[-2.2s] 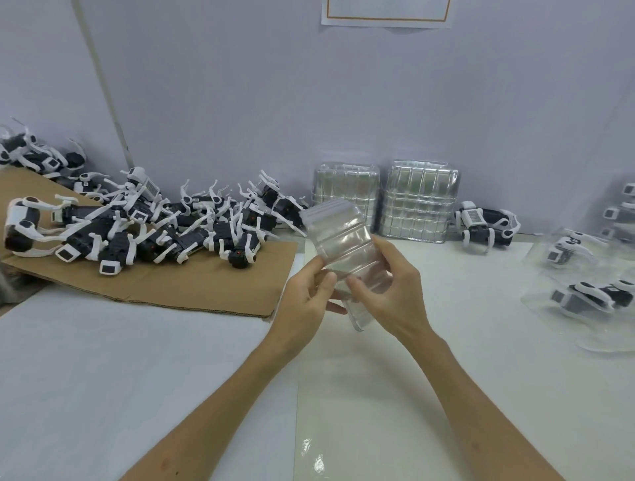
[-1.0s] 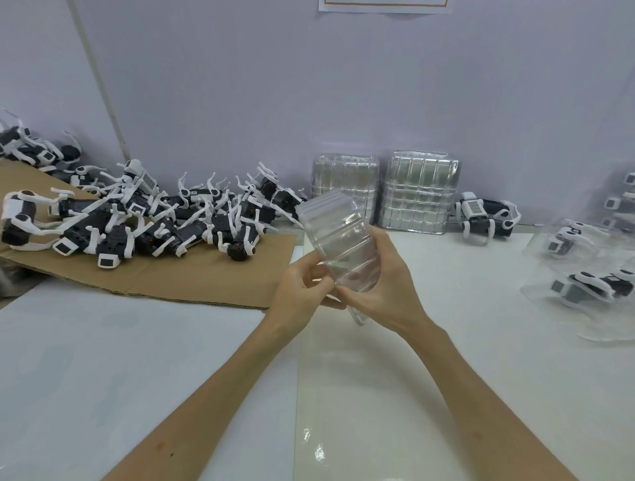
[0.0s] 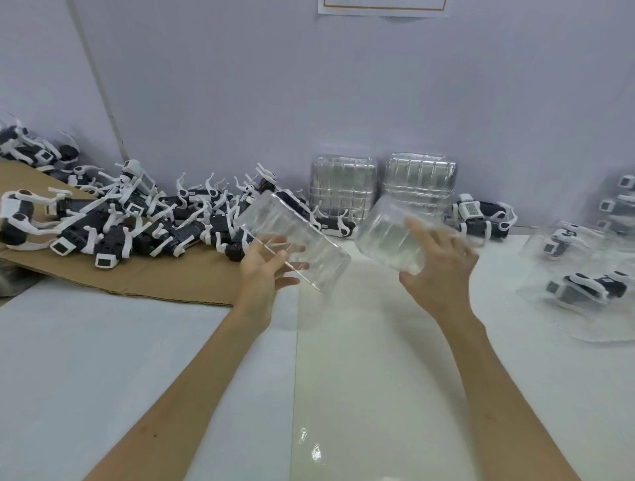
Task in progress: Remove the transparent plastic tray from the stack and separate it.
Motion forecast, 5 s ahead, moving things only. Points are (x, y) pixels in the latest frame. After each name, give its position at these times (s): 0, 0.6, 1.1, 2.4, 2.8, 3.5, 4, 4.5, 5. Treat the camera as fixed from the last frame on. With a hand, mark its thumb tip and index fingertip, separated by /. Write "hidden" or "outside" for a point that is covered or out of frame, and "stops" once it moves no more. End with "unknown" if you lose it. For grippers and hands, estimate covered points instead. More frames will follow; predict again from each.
stack of clear plastic trays: (399, 236) (419, 234) stops
clear plastic tray with lid: (295, 241) (301, 249) (323, 249) (321, 249) (325, 255) (305, 252) (316, 245) (351, 330) (351, 330)
left hand: (285, 253)/(286, 238) (289, 263)/(294, 244) (328, 276)/(328, 270) (330, 276)/(330, 278) (320, 256)/(326, 269) (273, 273)/(277, 269) (285, 277)/(290, 272) (253, 250)/(237, 236) (195, 193)/(180, 190)
right hand: (406, 274)/(408, 221) (391, 280)/(381, 265) (335, 275)/(340, 258) (331, 275)/(336, 257) (348, 256)/(352, 239) (412, 277)/(400, 260) (354, 259)/(356, 239) (376, 293)/(366, 278) (334, 225)/(334, 208)

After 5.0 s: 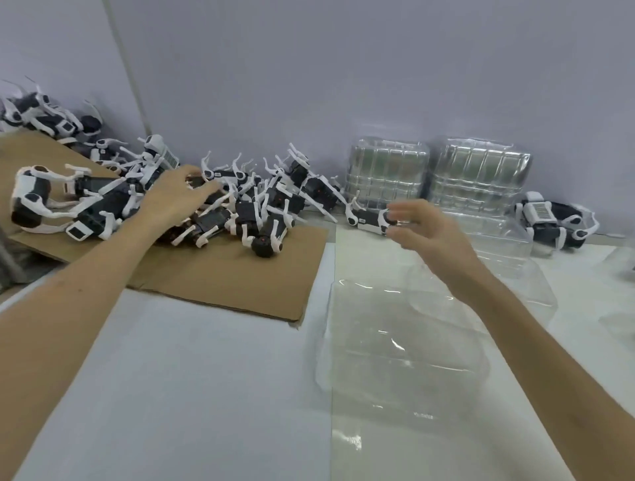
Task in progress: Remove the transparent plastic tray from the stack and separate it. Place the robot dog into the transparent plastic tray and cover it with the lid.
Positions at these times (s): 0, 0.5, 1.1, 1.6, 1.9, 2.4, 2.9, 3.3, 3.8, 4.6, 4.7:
clear plastic tray with lid: (402, 349) (402, 349) (402, 349) (402, 349) (402, 349) (402, 349) (402, 349) (402, 349) (397, 364) (385, 357) (385, 357)
black and white robot dog: hidden hidden hidden hidden (301, 275) (306, 277) (349, 197) (450, 229) (442, 248) (393, 320) (392, 320)
black and white robot dog: hidden hidden (293, 167) (307, 203) (364, 286) stops
bunch of black and white robot dogs: (263, 206) (263, 206) (265, 204) (267, 227) (254, 253) (263, 233) stops
left hand: (221, 179)/(204, 174) (241, 151)/(225, 162) (276, 168)/(252, 169) (290, 195)/(284, 199) (259, 199)/(257, 208) (299, 272)/(303, 272) (369, 243)/(358, 192) (412, 280)/(444, 284) (341, 326)/(360, 286) (328, 301)/(345, 294) (326, 304)/(347, 299)
right hand: (385, 230)/(386, 208) (292, 140)/(315, 141) (287, 168)/(292, 182) (301, 211)/(317, 205) (363, 201)/(369, 183) (428, 283)/(416, 283) (463, 257)/(445, 245) (456, 259)/(441, 222) (464, 278)/(452, 238) (419, 299)/(410, 297) (416, 301)/(409, 300)

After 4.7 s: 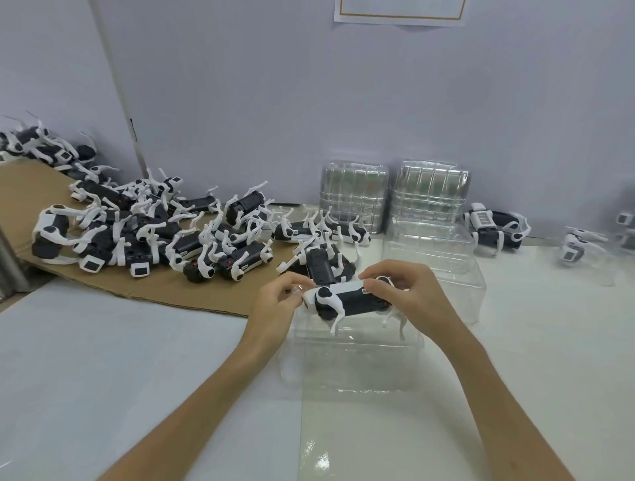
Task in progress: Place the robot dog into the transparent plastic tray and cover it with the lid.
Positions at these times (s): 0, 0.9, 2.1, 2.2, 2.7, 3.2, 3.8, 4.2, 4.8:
clear plastic tray with lid: (352, 340) (353, 339) (347, 290) (347, 289) (355, 291) (410, 346) (491, 360) (567, 341) (567, 328)
clear plastic tray with lid: (437, 286) (437, 286) (437, 286) (437, 286) (437, 286) (437, 286) (437, 286) (437, 286) (420, 278)
black and white robot dog: (350, 300) (355, 314) (345, 280) (344, 280) (353, 289) (405, 331) (483, 349) (551, 329) (558, 313)
black and white robot dog: (319, 266) (319, 266) (319, 266) (319, 266) (319, 266) (319, 266) (335, 276) (322, 272) (314, 270)
left hand: (299, 293)/(315, 286) (314, 284)/(307, 297) (334, 298)/(301, 256) (332, 297)/(299, 254) (297, 265)/(302, 263) (346, 325)/(352, 304) (333, 337)/(344, 313) (325, 323)/(332, 302) (316, 313)/(317, 287)
right hand: (366, 281)/(361, 281) (407, 271)/(405, 302) (380, 277)/(388, 244) (380, 280)/(385, 248) (387, 277)/(386, 267) (376, 326)/(380, 273) (412, 367)/(397, 328) (495, 341)/(476, 307) (416, 286)/(407, 264)

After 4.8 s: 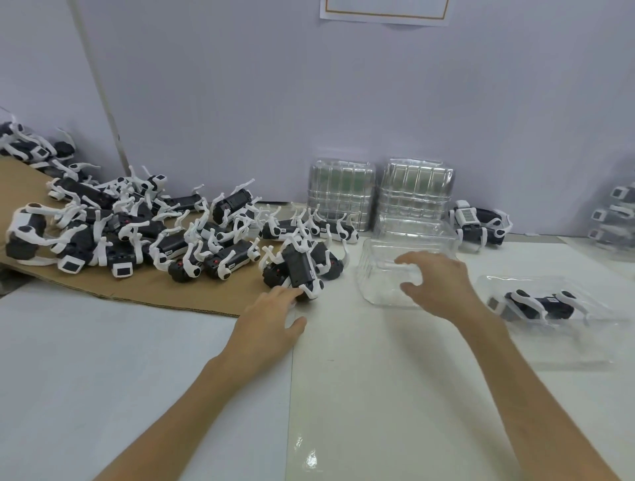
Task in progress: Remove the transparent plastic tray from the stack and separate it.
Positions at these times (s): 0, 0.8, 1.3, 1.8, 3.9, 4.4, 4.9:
clear plastic tray with lid: (407, 274) (340, 213) (311, 251) (310, 255) (277, 245) (271, 247) (265, 249)
clear plastic tray: hidden hidden hidden hidden (413, 215) (404, 278) (415, 291)
black and white robot dog: (301, 268) (309, 280) (309, 280) (309, 280) (309, 280) (309, 280) (326, 291)
left hand: (303, 311)/(305, 284) (319, 283)/(321, 269) (313, 291)/(319, 287) (313, 290)/(313, 290) (230, 254)/(237, 267) unknown
right hand: (402, 282)/(394, 260) (342, 234)/(350, 213) (312, 282)/(326, 259) (315, 281)/(319, 247) (401, 262)/(402, 241) (390, 265)/(390, 248) (347, 278)/(350, 293)

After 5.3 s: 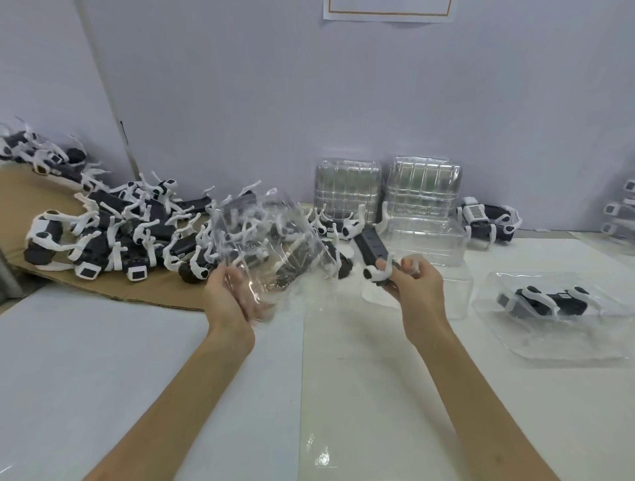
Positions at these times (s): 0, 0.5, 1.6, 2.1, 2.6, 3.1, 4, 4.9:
clear plastic tray with lid: (270, 250) (305, 271) (327, 298) (331, 288) (329, 279) (336, 272) (398, 309) (455, 320)
black and white robot dog: (373, 250) (355, 255) (332, 282) (330, 280) (331, 269) (339, 262) (394, 298) (455, 303)
left hand: (227, 264)/(237, 275) (283, 267)/(298, 280) (272, 256)/(270, 272) (272, 270)/(269, 269) (293, 264)/(270, 259) (282, 258)/(278, 257) (318, 288)/(320, 306) (341, 328)/(352, 332)
right hand: (378, 264)/(408, 274) (357, 270)/(368, 253) (373, 276)/(352, 260) (373, 261)/(366, 269) (360, 291)/(368, 249) (371, 279)/(373, 239) (422, 286)/(416, 274) (371, 325)/(369, 283)

